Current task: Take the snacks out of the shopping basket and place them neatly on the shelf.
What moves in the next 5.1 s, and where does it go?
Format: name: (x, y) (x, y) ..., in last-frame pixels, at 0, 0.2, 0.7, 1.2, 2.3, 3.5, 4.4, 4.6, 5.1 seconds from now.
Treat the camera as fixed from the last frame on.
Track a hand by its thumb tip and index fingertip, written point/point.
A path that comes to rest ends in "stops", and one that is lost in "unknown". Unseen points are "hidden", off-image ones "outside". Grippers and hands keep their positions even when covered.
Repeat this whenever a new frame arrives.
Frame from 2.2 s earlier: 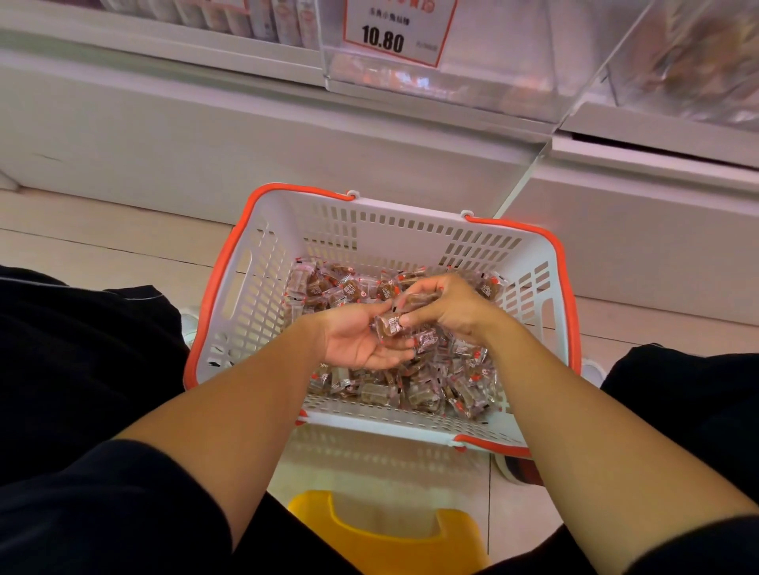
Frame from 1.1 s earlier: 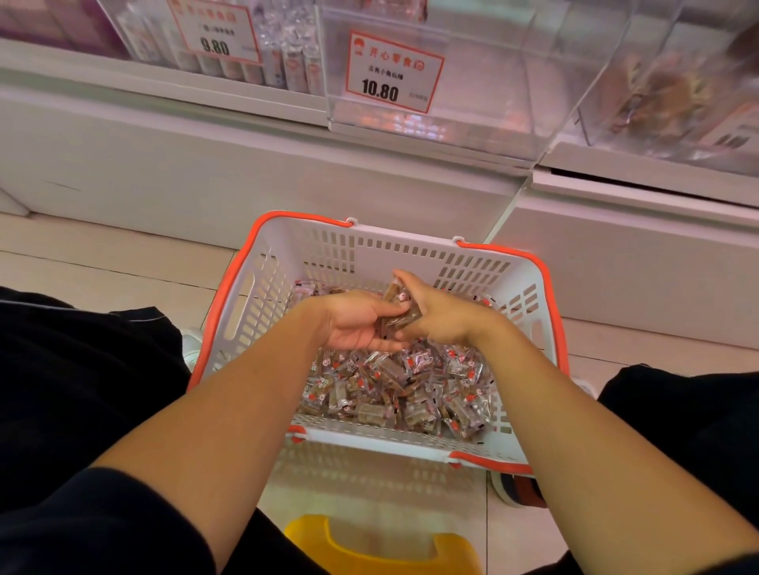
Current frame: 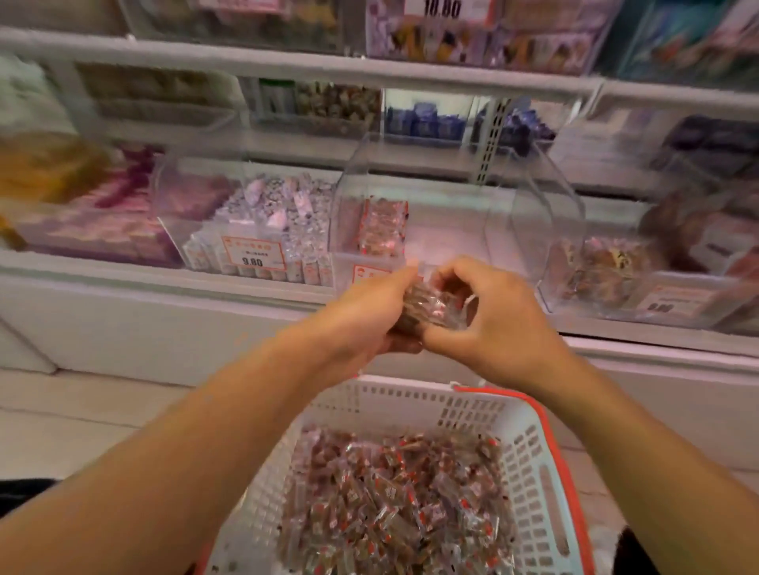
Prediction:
bunch of clear-wrapped brown snacks: (429, 307) (422, 190) (375, 246) (384, 236) stops
bunch of clear-wrapped brown snacks: hidden hidden hidden hidden hidden (398, 501) (391, 474) (400, 458) (392, 451)
left hand: (416, 267)/(442, 293) (372, 155)/(376, 196) (344, 214)/(322, 232) (339, 179)/(311, 216) outside (360, 523)/(348, 533) (383, 458)/(399, 473) (386, 460)/(391, 460) (366, 423)/(400, 438)
right hand: (418, 332)/(430, 301) (416, 203)/(427, 190) (379, 269)/(386, 253) (384, 229)/(396, 210) outside/(469, 510) (405, 509)/(406, 496) (403, 483)/(394, 460) (412, 454)/(405, 444) (405, 447)/(407, 425)

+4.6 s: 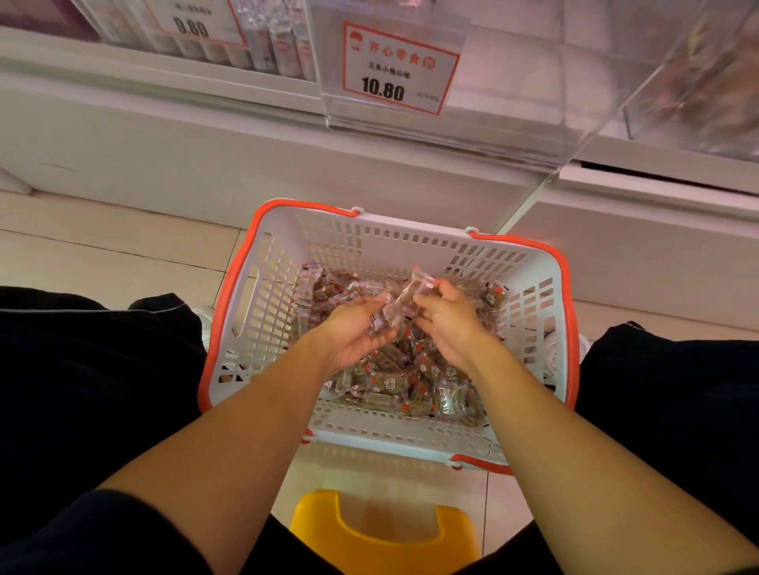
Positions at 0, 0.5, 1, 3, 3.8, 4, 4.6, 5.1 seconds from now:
bunch of clear-wrapped brown snacks: (401, 302) (393, 296) (394, 273) (401, 39) (398, 8) outside outside hidden
left hand: (386, 303)/(392, 303) (366, 266)/(403, 284) (353, 239)/(369, 254) unknown
right hand: (414, 300)/(407, 289) (407, 293)/(412, 271) (379, 287)/(383, 245) (395, 82)/(420, 43) unknown

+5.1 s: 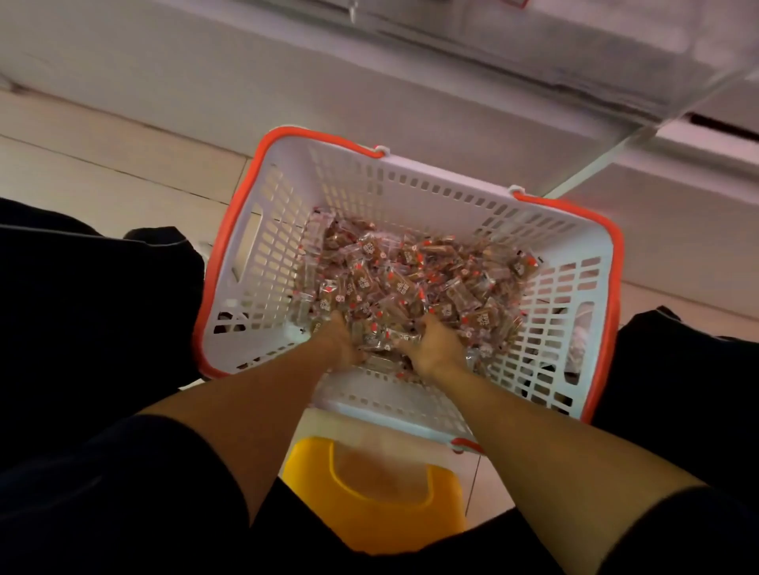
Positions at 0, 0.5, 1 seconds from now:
bunch of clear-wrapped brown snacks: hidden (423, 324) (410, 272)
left hand: (365, 355)/(346, 320) (358, 305)/(349, 327) (400, 275)/(415, 280)
right hand: (392, 339)/(419, 326) (411, 343)/(420, 330) (424, 271)/(418, 253)

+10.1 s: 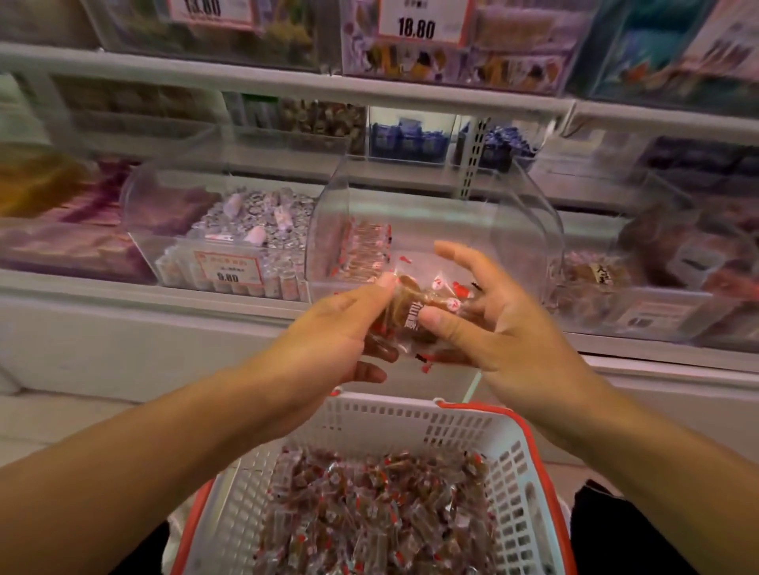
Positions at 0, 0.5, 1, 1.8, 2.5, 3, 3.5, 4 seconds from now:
bunch of clear-wrapped brown snacks: (417, 313) (416, 291) (410, 333) (410, 302) (419, 236) (409, 240) stops
left hand: (395, 269)/(424, 311) (396, 279)/(394, 287) (412, 303)/(429, 314) (388, 279)/(400, 273) (375, 263)/(341, 284) (352, 273)/(336, 288) (357, 279)/(357, 265) (332, 500)/(327, 483)
right hand: (427, 314)/(425, 249) (457, 302)/(446, 266) (420, 366)/(412, 278) (399, 338)/(420, 244) (417, 239)/(428, 228) (432, 240)/(430, 227) (430, 244)/(432, 233) (381, 515)/(397, 481)

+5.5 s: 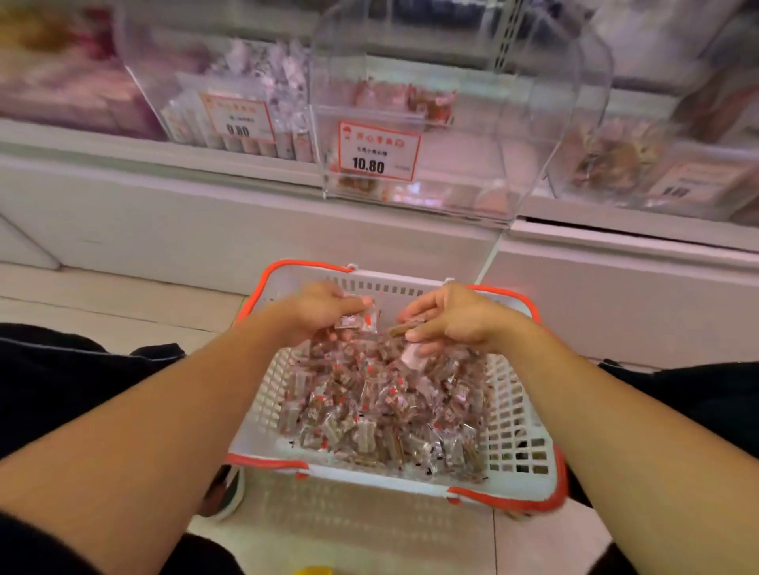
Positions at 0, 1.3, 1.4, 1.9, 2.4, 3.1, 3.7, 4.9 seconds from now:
bunch of clear-wrapped brown snacks: (389, 328) (427, 141) (430, 138) (408, 161) (401, 149) (422, 99) (429, 94) (410, 80)
left hand: (373, 302)/(364, 313) (410, 90)/(450, 132) (415, 97)/(430, 130) (378, 124)/(441, 144) (349, 80)/(402, 110) (425, 75)/(422, 63) (372, 88)/(371, 106) (372, 164)/(336, 164)
right hand: (411, 342)/(401, 324) (452, 122)/(445, 88) (451, 117)/(439, 80) (398, 156)/(426, 67) (399, 156)/(423, 101) (408, 142)/(420, 71) (448, 104)/(460, 96) (435, 54)/(425, 53)

